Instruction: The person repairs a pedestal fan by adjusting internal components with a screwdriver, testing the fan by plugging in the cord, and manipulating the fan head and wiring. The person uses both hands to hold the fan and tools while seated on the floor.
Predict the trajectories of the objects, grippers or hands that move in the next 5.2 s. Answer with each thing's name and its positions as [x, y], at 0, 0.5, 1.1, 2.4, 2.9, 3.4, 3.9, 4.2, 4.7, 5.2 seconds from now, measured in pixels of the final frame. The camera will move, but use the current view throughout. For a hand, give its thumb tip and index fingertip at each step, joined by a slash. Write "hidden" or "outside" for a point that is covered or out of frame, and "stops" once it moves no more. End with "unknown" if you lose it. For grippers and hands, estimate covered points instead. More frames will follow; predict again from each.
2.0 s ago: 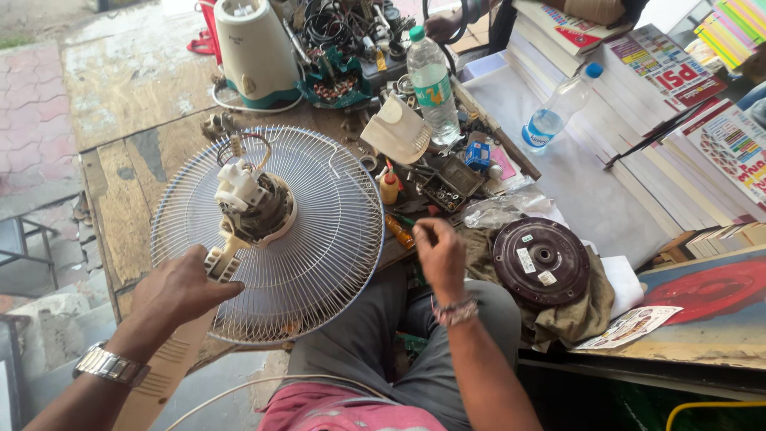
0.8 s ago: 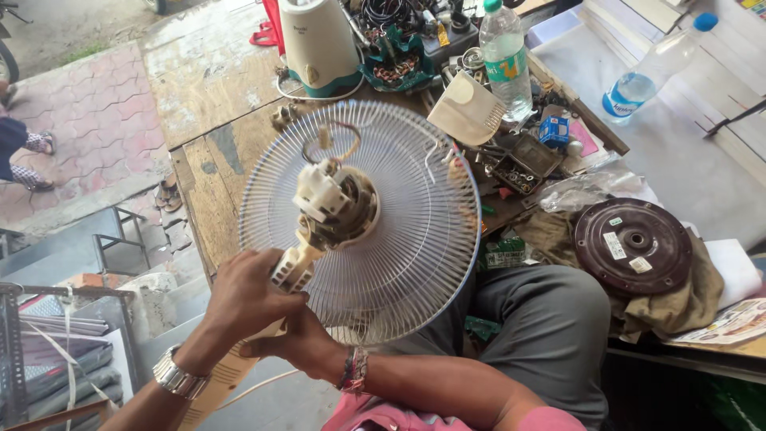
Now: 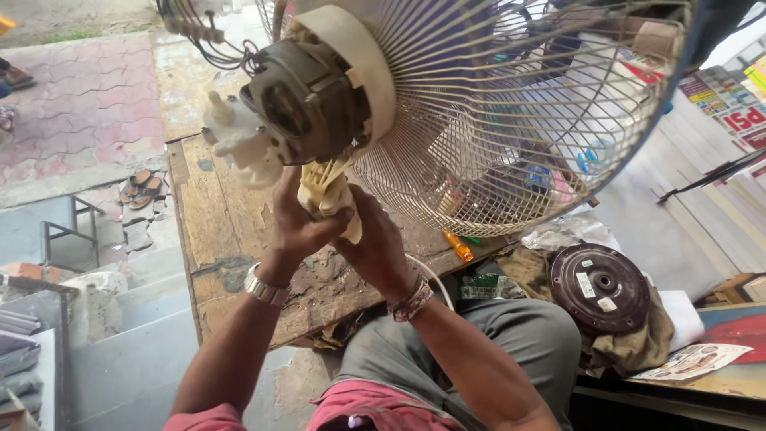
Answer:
pedestal fan with blue blades: [383, 102] [397, 103] [394, 108] [399, 145] [395, 146] [403, 150] [402, 147] [409, 141] [397, 114] [431, 122]
left hand: [347, 213]/[326, 152] [360, 201]/[346, 152] [353, 199]/[340, 150] [339, 203]/[338, 156] [339, 202]/[334, 155] [345, 203]/[335, 154] [347, 204]/[338, 158] [349, 203]/[336, 158] [352, 199]/[334, 159] [363, 207]/[349, 169]
right hand: [328, 236]/[347, 186] [340, 228]/[366, 180] [485, 242]/[487, 239] [354, 248]/[367, 202] [357, 241]/[363, 194] [356, 248]/[364, 206] [360, 247]/[363, 211] [363, 250]/[363, 211] [369, 254]/[365, 211] [365, 248]/[371, 212]

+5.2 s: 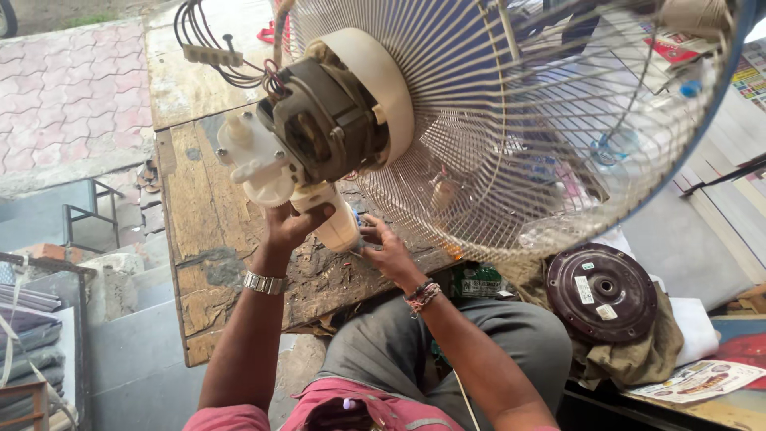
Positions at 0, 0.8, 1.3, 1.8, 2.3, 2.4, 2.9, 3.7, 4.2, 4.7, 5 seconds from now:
pedestal fan with blue blades: [407, 114] [411, 118] [404, 109] [398, 113] [399, 136] [400, 136] [425, 141] [400, 109] [399, 105] [394, 110] [394, 103]
left hand: [333, 206]/[320, 164] [329, 201]/[319, 170] [325, 199]/[315, 169] [320, 193]/[312, 166] [319, 192]/[307, 165] [320, 191]/[310, 166] [330, 203]/[328, 177] [317, 192]/[308, 162] stops
right hand: [346, 245]/[354, 207] [360, 253]/[359, 214] [358, 257]/[357, 222] [364, 253]/[362, 220] [363, 248]/[364, 209] [362, 248]/[362, 209] [363, 240]/[353, 220] [378, 231]/[371, 220] [388, 234]/[382, 220] [390, 243]/[386, 230] [389, 244]/[385, 231]

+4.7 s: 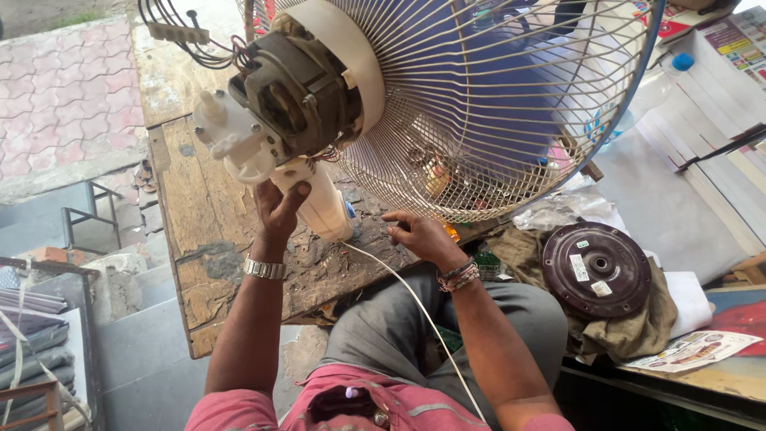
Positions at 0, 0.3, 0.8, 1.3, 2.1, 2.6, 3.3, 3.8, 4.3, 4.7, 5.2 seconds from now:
pedestal fan with blue blades: [383, 96] [383, 88] [388, 92] [393, 119] [395, 125] [393, 127] [405, 114] [401, 97] [398, 94] [380, 94] [365, 105]
left hand: [308, 180]/[303, 153] [310, 180]/[303, 151] [313, 178]/[307, 155] [313, 180]/[304, 150] [314, 177]/[301, 148] [314, 177]/[303, 149] [317, 182]/[311, 154] [313, 182]/[309, 155] [313, 177]/[305, 149] [301, 172]/[295, 138] [287, 168]/[290, 130]
right hand: [386, 230]/[382, 217] [385, 231]/[381, 218] [377, 233]/[371, 212] [348, 242]/[359, 200] [347, 251]/[352, 206] [347, 249]/[352, 206] [345, 247]/[352, 207] [363, 230]/[356, 227] [362, 231]/[356, 225] [355, 233]/[348, 226] [352, 230]/[344, 225]

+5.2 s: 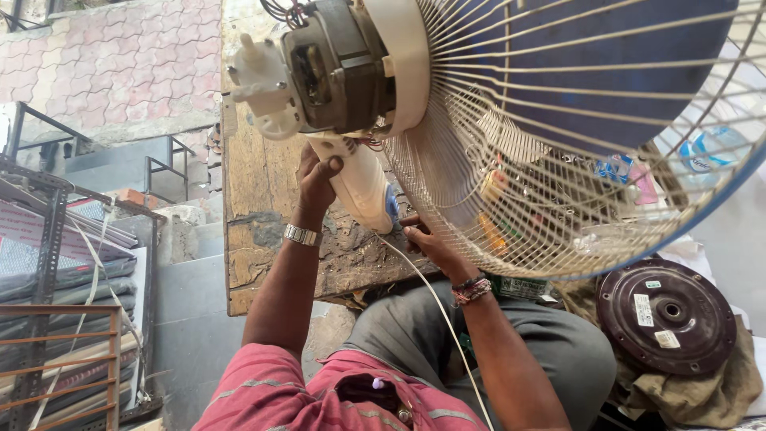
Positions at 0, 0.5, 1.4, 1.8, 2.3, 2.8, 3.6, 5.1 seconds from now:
pedestal fan with blue blades: [433, 96] [428, 89] [444, 79] [442, 77] [442, 76] [436, 76] [439, 105] [440, 95]
right hand: [397, 222]/[390, 216] [397, 219]/[390, 212] [400, 224]/[393, 216] [401, 224]/[394, 217] [399, 224]/[392, 218] [397, 224]/[389, 218] [379, 241]/[397, 193] [387, 239]/[399, 194]

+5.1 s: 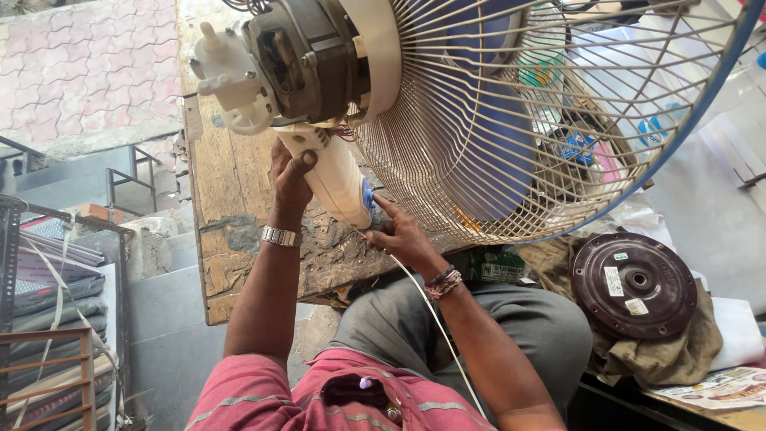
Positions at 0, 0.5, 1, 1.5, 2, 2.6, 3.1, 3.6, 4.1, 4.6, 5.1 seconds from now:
pedestal fan with blue blades: [405, 84] [419, 105] [425, 106] [428, 97] [430, 107] [433, 86] [427, 77] [423, 72] [364, 86] [367, 87] [413, 102]
left hand: [314, 144]/[317, 104] [325, 147]/[326, 109] [325, 151]/[327, 112] [323, 151]/[320, 107] [320, 157]/[317, 120] [322, 156]/[324, 124] [318, 155]/[315, 121] [316, 159]/[314, 126] [282, 163]/[284, 132] [318, 180]/[297, 136] [317, 186]/[304, 153]
right hand: [364, 233]/[373, 188] [363, 236]/[368, 187] [365, 228]/[373, 193] [364, 241]/[374, 194] [363, 234]/[362, 197] [363, 230]/[363, 195] [353, 238]/[367, 194] [393, 224]/[406, 188] [457, 242]/[486, 198] [448, 266]/[473, 208] [505, 256]/[517, 203]

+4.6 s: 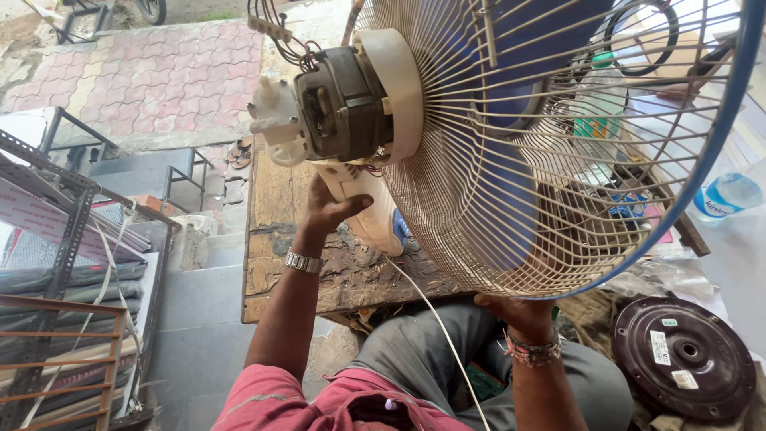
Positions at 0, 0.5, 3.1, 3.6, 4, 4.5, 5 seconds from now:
pedestal fan with blue blades: [429, 120] [470, 138] hidden [375, 187] [380, 192] [394, 201] [394, 204]
white power cord with plug: [445, 333] hidden outside outside [450, 419] outside outside
orange-handled screwdriver: [508, 261] [508, 261] [508, 261] [508, 261] [508, 261] [508, 261] [530, 274]
left hand: [370, 198]/[357, 156] [369, 203]/[362, 172] unknown
right hand: [483, 301]/[516, 247] [544, 301]/[561, 248] outside outside [616, 312]/[644, 296] [509, 271]/[526, 251] [531, 288]/[545, 275]

